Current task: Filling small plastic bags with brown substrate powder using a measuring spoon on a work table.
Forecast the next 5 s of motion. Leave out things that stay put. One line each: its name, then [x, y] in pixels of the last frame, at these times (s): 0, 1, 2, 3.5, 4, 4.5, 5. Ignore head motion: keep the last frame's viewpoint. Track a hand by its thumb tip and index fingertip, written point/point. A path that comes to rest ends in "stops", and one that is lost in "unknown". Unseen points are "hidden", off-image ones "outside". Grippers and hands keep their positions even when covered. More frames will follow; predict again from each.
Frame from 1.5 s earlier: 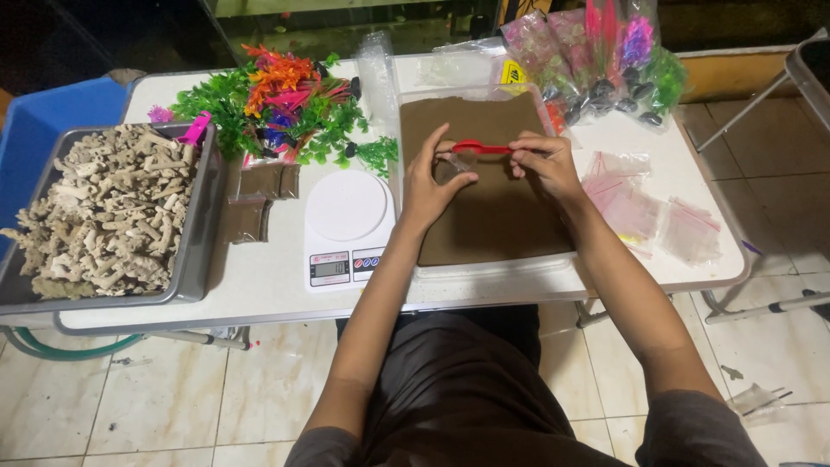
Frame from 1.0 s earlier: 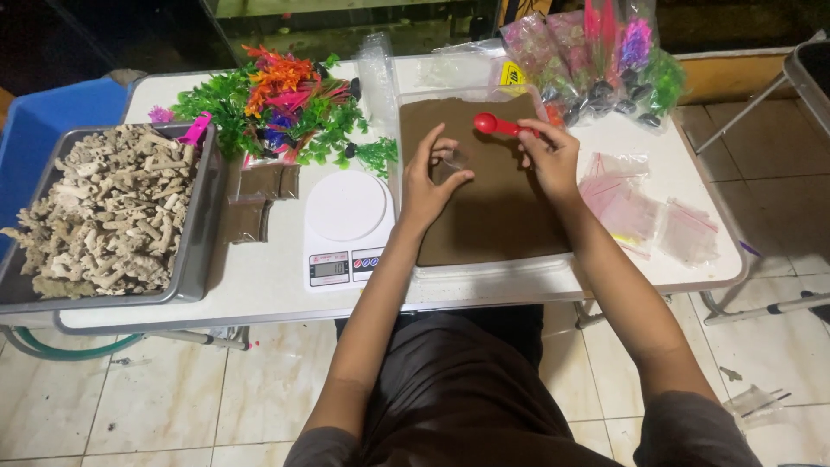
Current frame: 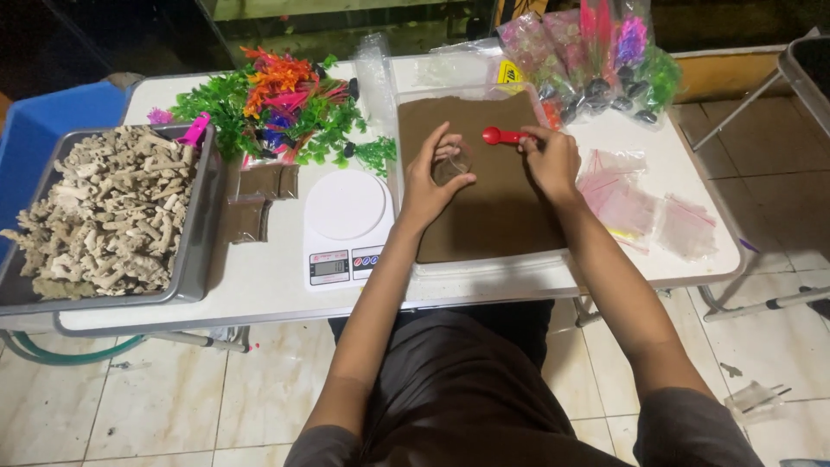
red measuring spoon: [510, 137] [496, 149] [496, 138] [486, 141] stops
right hand: [527, 141]/[521, 130] [512, 144]/[501, 139] [523, 130]/[514, 127] [512, 136]/[508, 132] [509, 140]/[506, 133] [508, 143]/[508, 121] [505, 142]/[507, 130]

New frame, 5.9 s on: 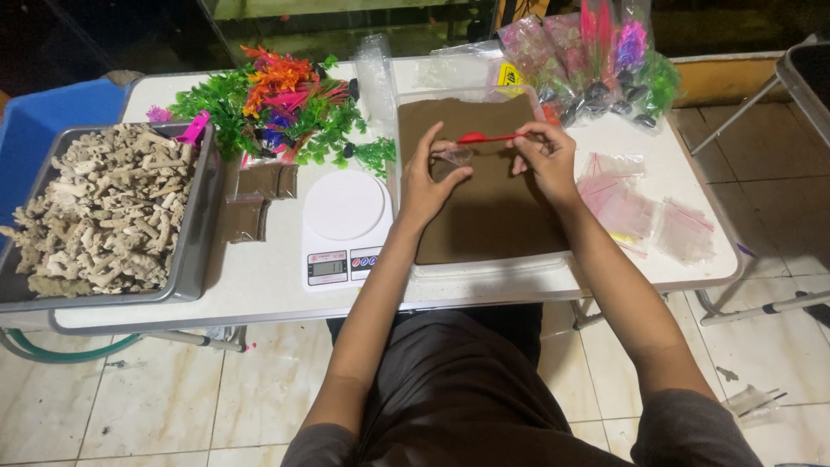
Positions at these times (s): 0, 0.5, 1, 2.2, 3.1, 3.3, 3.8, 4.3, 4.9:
red measuring spoon: [490, 139] [511, 146] [489, 168] [491, 166] [510, 132] [507, 130] [496, 141] [491, 145] [490, 144]
right hand: [514, 138]/[516, 130] [531, 133]/[528, 126] [497, 157]/[492, 147] [498, 154]/[490, 150] [540, 118]/[529, 117] [539, 123]/[529, 117] [524, 138]/[516, 127] [517, 145]/[509, 130] [516, 146]/[509, 137]

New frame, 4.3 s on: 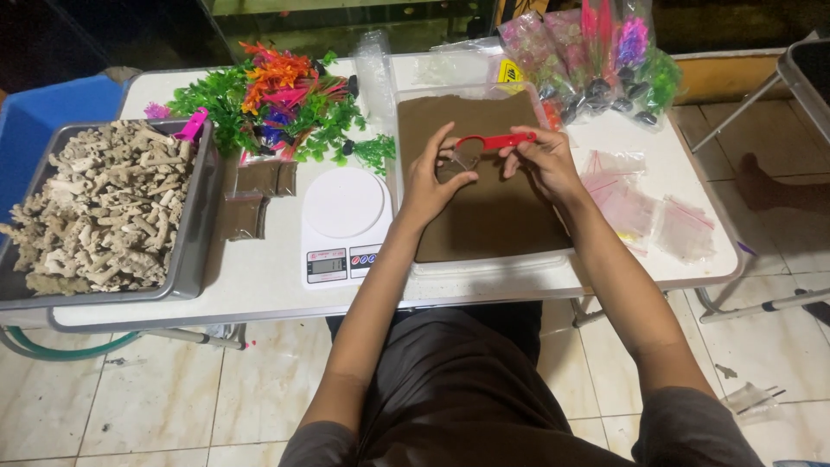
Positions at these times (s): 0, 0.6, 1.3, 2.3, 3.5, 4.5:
red measuring spoon: [493, 143] [491, 141] [509, 139] [496, 163] [507, 147] [501, 134]
left hand: [479, 177]/[452, 122] [477, 175]/[450, 122] [469, 164]/[439, 117] [463, 161]/[446, 119] [463, 162]/[446, 120] [476, 173]/[452, 122]
right hand: [519, 142]/[511, 128] [518, 143]/[510, 134] [524, 123]/[517, 121] [503, 146]/[496, 149] [525, 124]/[516, 126] [528, 134]/[520, 121]

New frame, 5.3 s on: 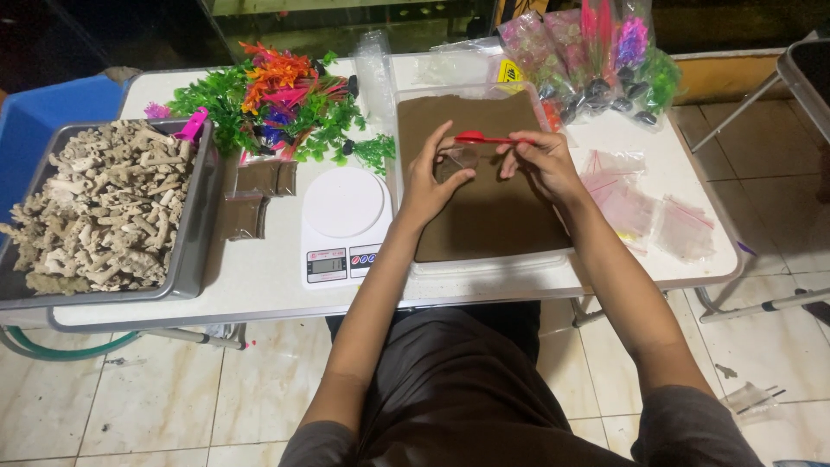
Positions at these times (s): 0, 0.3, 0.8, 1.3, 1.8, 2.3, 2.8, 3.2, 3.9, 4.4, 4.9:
red measuring spoon: [490, 139] [510, 126] [505, 140] [489, 162] [497, 153] [506, 139] [505, 126] [493, 137] [516, 135] [516, 150] [499, 159]
right hand: [517, 145]/[510, 134] [534, 120]/[527, 113] [520, 130]/[512, 128] [495, 153]/[487, 151] [508, 138]/[499, 135] [526, 124]/[519, 121] [526, 129]/[523, 116] [518, 141]/[514, 130] [534, 123]/[525, 122] [526, 133]/[521, 136] [500, 149]/[492, 153]

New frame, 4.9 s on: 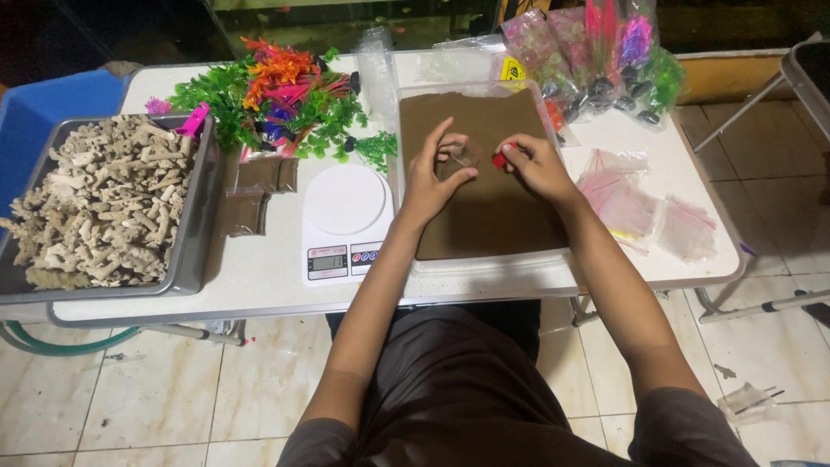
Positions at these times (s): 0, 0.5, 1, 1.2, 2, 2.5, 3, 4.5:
red measuring spoon: [501, 158] [501, 160] [505, 158] [506, 156] [512, 146] [517, 124] [507, 136] [523, 128]
left hand: [478, 172]/[450, 118] [478, 172]/[450, 119] [477, 172]/[449, 119] [477, 172]/[450, 119] [478, 173]/[451, 120] [478, 174]/[453, 120] [483, 179]/[459, 120] [462, 158]/[444, 115]
right hand: [502, 147]/[494, 151] [509, 143]/[499, 149] [513, 138]/[503, 145] [516, 136]/[506, 143] [536, 120]/[523, 126] [549, 113]/[537, 111] [538, 126]/[526, 119] [544, 115]/[537, 112]

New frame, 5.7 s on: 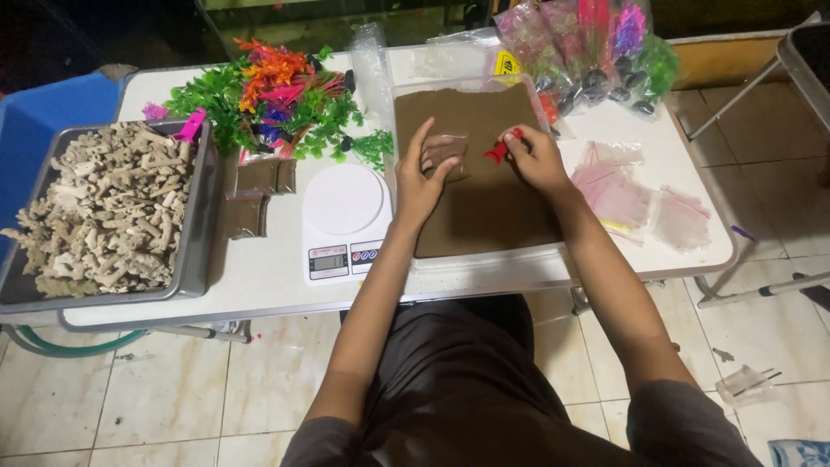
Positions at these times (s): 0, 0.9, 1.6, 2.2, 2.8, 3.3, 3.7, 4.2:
red measuring spoon: [501, 148] [506, 157] [502, 156] [511, 144] [507, 136] [467, 138] [474, 155] [548, 202]
small clear zip bag: [446, 156] [448, 158] [443, 154] [439, 157] [445, 159] [444, 158] [438, 163] [448, 198]
left hand: [457, 159]/[430, 115] [462, 162]/[441, 113] [454, 154]/[439, 113] [465, 164]/[437, 116] [465, 161]/[442, 118] [466, 162]/[441, 117] [463, 164]/[434, 117] [461, 212]/[432, 148]
right hand: [506, 136]/[498, 142] [499, 142]/[498, 154] [504, 138]/[499, 146] [522, 119]/[514, 126] [531, 114]/[520, 118] [481, 121]/[475, 120] [484, 157]/[475, 151] [567, 200]/[561, 195]

